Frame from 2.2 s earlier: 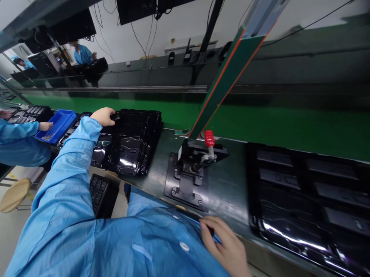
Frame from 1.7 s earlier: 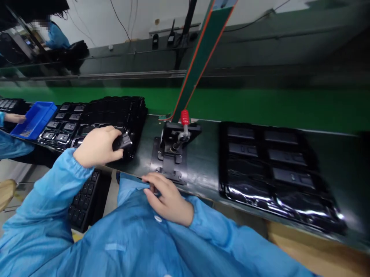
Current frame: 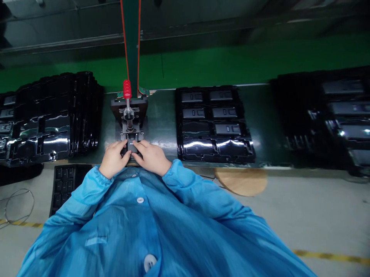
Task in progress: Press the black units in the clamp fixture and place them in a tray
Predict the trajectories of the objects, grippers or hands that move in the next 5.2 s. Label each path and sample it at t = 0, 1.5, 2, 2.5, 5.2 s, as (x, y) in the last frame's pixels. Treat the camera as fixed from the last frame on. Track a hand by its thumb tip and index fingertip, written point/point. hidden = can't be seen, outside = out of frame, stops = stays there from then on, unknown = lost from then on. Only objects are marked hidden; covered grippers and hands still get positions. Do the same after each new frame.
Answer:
red-handled clamp lever: (127, 88) (128, 140) (128, 139) (127, 137) (127, 112)
left hand: (129, 151)/(129, 141) (103, 162)/(105, 150) unknown
right hand: (133, 154)/(133, 142) (109, 156)/(123, 158) unknown

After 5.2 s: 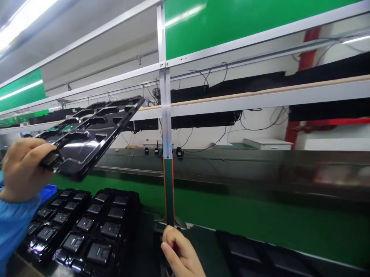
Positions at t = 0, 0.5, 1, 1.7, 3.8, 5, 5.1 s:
black rectangular unit: hidden hidden hidden (156, 255) outside outside outside
red-handled clamp lever: (170, 240) (170, 242) (170, 245) (169, 244) (170, 250) (164, 219) (164, 219)
right hand: (164, 243)/(171, 253) (162, 244)/(169, 252) (161, 248)/(170, 257) (166, 242)/(166, 253) (164, 245)/(160, 253) outside outside

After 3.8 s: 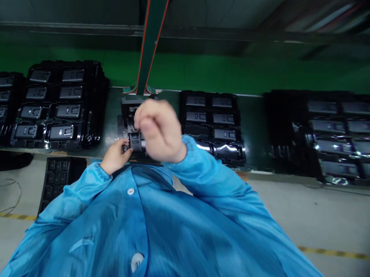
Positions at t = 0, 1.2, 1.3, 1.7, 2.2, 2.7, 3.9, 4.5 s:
black rectangular unit: (135, 142) (146, 157) (149, 159) (168, 164) (212, 136) (203, 129) (197, 130) (197, 130)
red-handled clamp lever: (147, 122) (139, 86) stops
left hand: (131, 150)/(129, 143) (140, 160)/(133, 149) (143, 161)/(137, 149) (157, 162)/(151, 151) (170, 175)/(170, 168) (129, 187)/(138, 174) (64, 137)/(68, 125) (60, 130)/(64, 128)
right hand: (140, 122)/(133, 127) (148, 157)/(147, 150) (149, 156)/(149, 151) (164, 158)/(165, 156) (217, 132)/(221, 138) (210, 132)/(211, 134) (133, 172)/(132, 175) (137, 167)/(136, 172)

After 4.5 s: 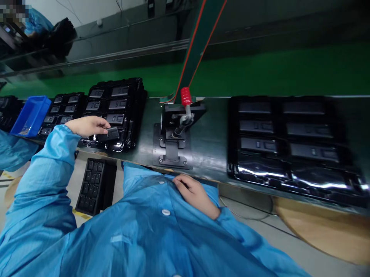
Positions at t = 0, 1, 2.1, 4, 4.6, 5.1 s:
black rectangular unit: (108, 135) (173, 155) (173, 152) hidden (175, 151) (175, 155)
red-handled clamp lever: (186, 96) (186, 96) (186, 96) (189, 143) (186, 97) (186, 97)
left hand: (108, 134)/(110, 133) (174, 156)/(165, 157) (167, 155)/(161, 157) unknown
right hand: (174, 179)/(173, 184) (173, 172)/(172, 163) (209, 141)/(203, 134) (173, 156)/(172, 155) (201, 91)/(201, 99) (195, 161)/(194, 162)

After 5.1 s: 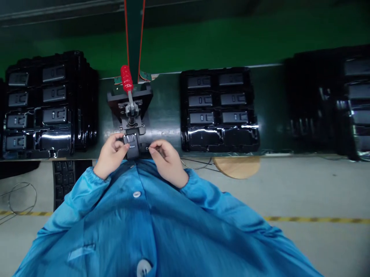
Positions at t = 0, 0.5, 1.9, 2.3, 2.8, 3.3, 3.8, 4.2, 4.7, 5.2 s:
black rectangular unit: (132, 145) (132, 162) (253, 135) (239, 138) stops
black rectangular unit: (16, 142) (16, 142) (16, 142) (16, 142) (22, 144) (24, 144) (18, 142) (28, 145) (118, 158) (134, 142)
left hand: (131, 145)/(124, 137) (130, 161)/(124, 152) (152, 174)/(149, 165) (102, 207)/(108, 203) (17, 149)/(21, 136) (24, 150)/(28, 134) (21, 148)/(26, 127) (38, 152)/(41, 124) (120, 163)/(119, 143) (131, 150)/(126, 137)
right hand: (151, 147)/(150, 148) (136, 154)/(138, 151) (258, 134)/(263, 136) (206, 151)/(205, 150) (138, 169)/(138, 170) (135, 170)/(136, 170) (134, 172)/(135, 174) (120, 186)/(119, 189) (120, 174)/(122, 171) (137, 147)/(136, 145)

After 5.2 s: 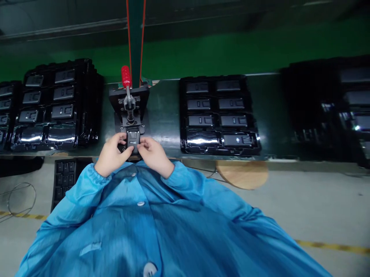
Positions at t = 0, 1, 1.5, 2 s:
right hand: (137, 145)/(136, 144) (139, 140)/(138, 135) (139, 140)/(139, 130) (138, 140)/(137, 132)

